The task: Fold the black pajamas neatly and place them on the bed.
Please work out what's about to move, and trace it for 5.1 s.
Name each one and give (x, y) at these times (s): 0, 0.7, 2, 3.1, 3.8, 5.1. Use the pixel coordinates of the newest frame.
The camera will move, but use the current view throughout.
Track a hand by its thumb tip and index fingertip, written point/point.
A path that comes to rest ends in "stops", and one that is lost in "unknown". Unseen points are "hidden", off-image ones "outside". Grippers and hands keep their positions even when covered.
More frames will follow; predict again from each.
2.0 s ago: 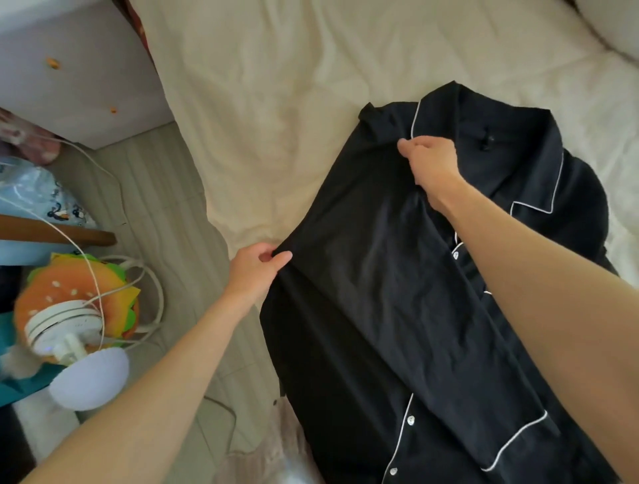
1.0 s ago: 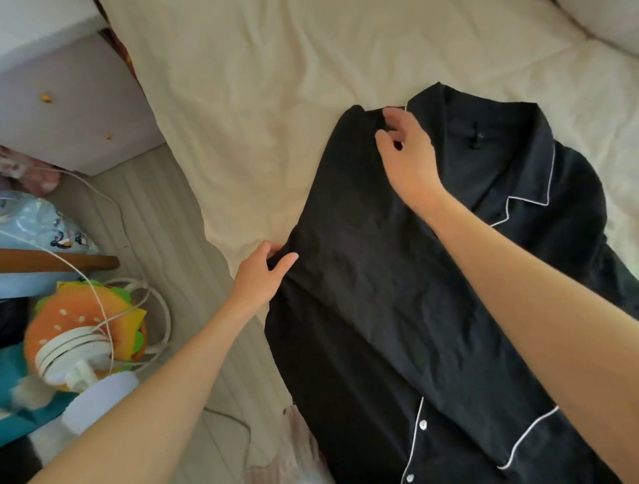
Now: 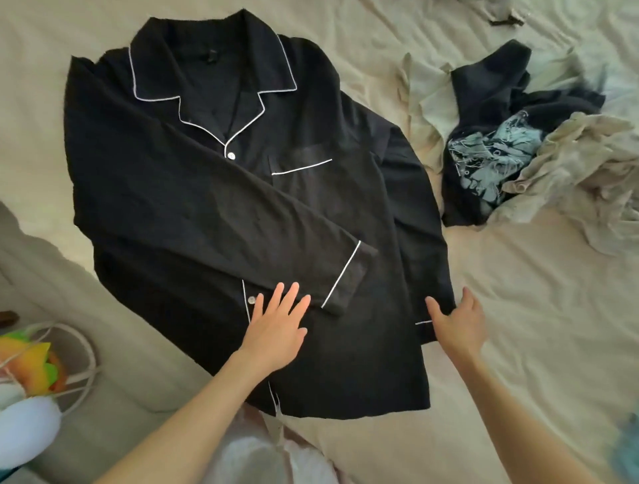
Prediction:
black pajama shirt with white piping: (255, 225) (287, 241) (271, 226) (263, 194) (273, 188) (271, 207)
left hand: (303, 323)/(306, 289) (402, 276)/(396, 272) (253, 240)/(253, 235) (281, 104)/(263, 100) (338, 89)/(314, 84) (285, 195)/(262, 189)
right hand: (430, 299)/(460, 294) (396, 335)/(387, 322) (408, 201)/(397, 200) (365, 166)/(346, 184) (383, 154)/(361, 169) (327, 187)/(324, 188)

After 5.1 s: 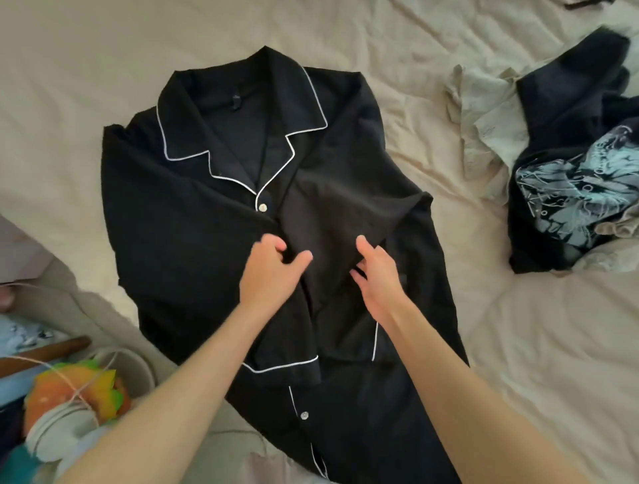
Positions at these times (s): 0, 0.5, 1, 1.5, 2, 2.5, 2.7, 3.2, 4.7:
black pajama shirt with white piping: (295, 264) (285, 275) (273, 276) (279, 271) (272, 271) (278, 271) (278, 274) (284, 270) (273, 304)
left hand: (309, 251)/(284, 243) (226, 303)/(228, 299) (269, 340)/(269, 332) (181, 343)/(176, 329) (189, 295)/(193, 291) (190, 336)/(182, 339) (192, 352)/(190, 339) (183, 358)/(179, 353) (185, 483)/(183, 459)
right hand: (355, 237)/(352, 237) (335, 254)/(329, 255) (321, 292)/(295, 303) (321, 303)/(323, 306) (297, 295)/(302, 294) (285, 332)/(284, 336) (269, 346)/(276, 346) (268, 394)/(267, 395) outside/(297, 442)

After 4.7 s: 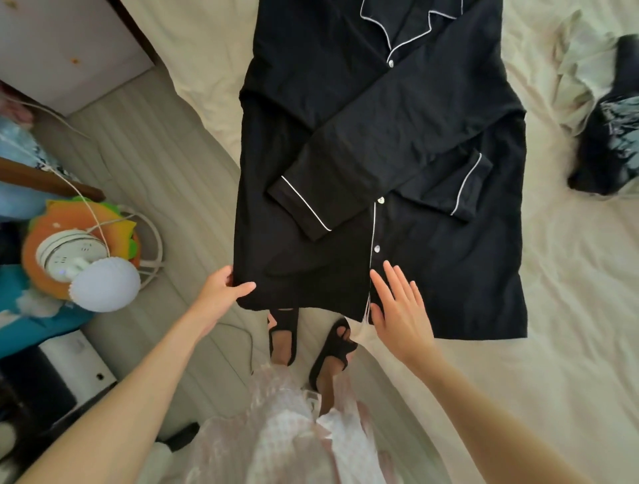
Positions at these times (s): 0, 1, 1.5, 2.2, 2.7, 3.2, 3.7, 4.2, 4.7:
black pajama shirt with white piping: (381, 150) (392, 165) (427, 164) (414, 34) (389, 41) (393, 43) (398, 15) outside outside
left hand: (253, 283)/(248, 269) (255, 312)/(249, 307) (244, 249)/(249, 248) outside (286, 3)/outside outside outside outside (243, 56)/(231, 69)
right hand: (371, 301)/(373, 267) (489, 316)/(478, 319) (579, 269)/(583, 272) outside (496, 22)/(490, 23) outside outside outside (396, 90)/(406, 71)

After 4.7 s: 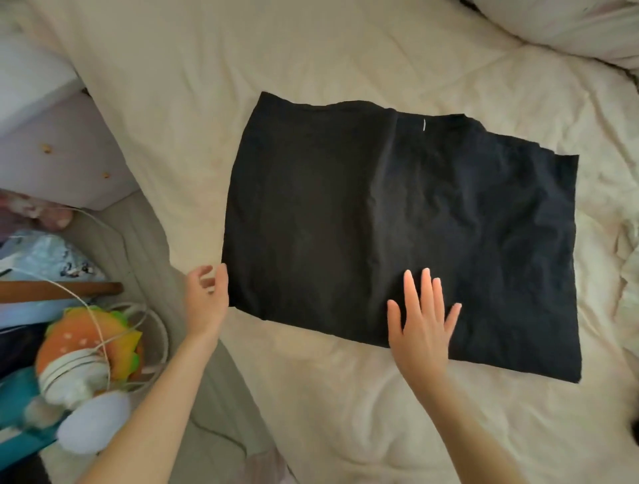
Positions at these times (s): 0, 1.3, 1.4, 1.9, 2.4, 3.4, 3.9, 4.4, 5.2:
black pajama shirt with white piping: (399, 234) (406, 278) (406, 277) (442, 303) (550, 315) (533, 304) (559, 445) (508, 321) (493, 308)
left hand: (222, 264)/(213, 265) (219, 321)/(226, 320) (215, 320)/(222, 318) (282, 308)/(275, 306) (551, 421)/(566, 379) (382, 376)/(429, 348) (397, 464)/(415, 454) (459, 223)/(414, 195) (405, 260)/(374, 256)
right hand: (393, 303)/(408, 275) (578, 406)/(561, 399) (568, 407)/(569, 409) (420, 366)/(420, 340) (625, 365)/(573, 353) (552, 387)/(557, 385) outside (621, 306)/(601, 302) (521, 307)/(533, 284)

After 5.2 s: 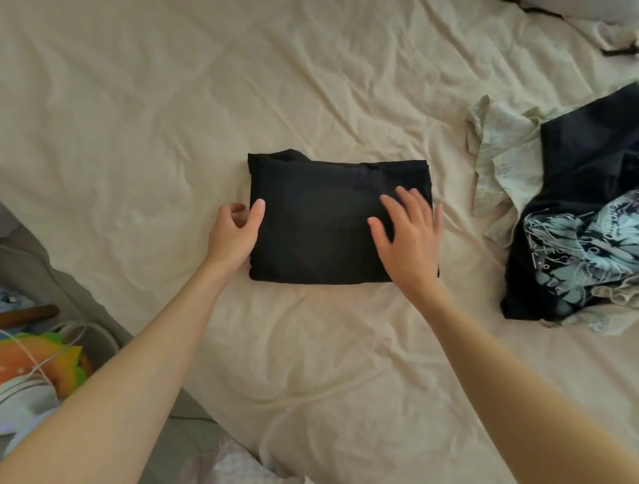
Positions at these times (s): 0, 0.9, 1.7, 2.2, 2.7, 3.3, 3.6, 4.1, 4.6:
black pajama shirt with white piping: (337, 222) (334, 242) outside outside outside outside outside outside outside
left hand: (260, 198)/(242, 204) (258, 230)/(253, 224) outside outside outside outside outside outside outside
right hand: (375, 216)/(387, 192) (414, 234)/(411, 231) outside outside outside outside outside outside outside

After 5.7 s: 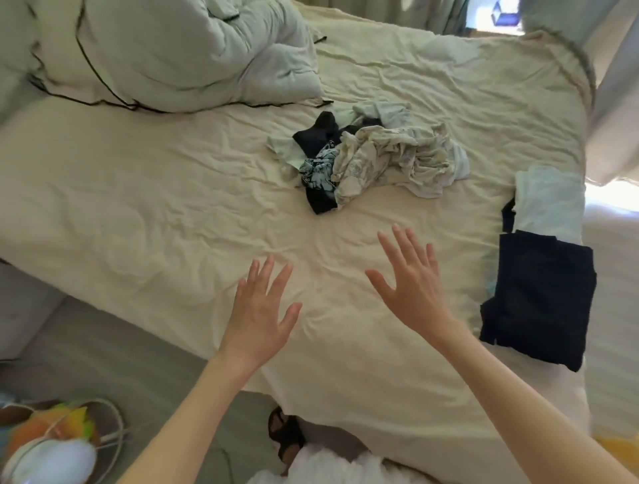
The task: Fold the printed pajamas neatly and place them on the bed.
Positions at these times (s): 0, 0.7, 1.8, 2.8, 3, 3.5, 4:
cream printed pajamas: (389, 158) (383, 149) (303, 177) (196, 154) (175, 182) (151, 171) (119, 209)
left hand: (299, 299)/(287, 257) (299, 224)/(297, 202) (295, 150)/(290, 121) (78, 119)/(86, 69) (127, 153)/(102, 86) outside outside
right hand: (368, 269)/(379, 230) (338, 172)/(357, 175) (291, 99)/(297, 119) outside outside outside (47, 29)/(36, 43)

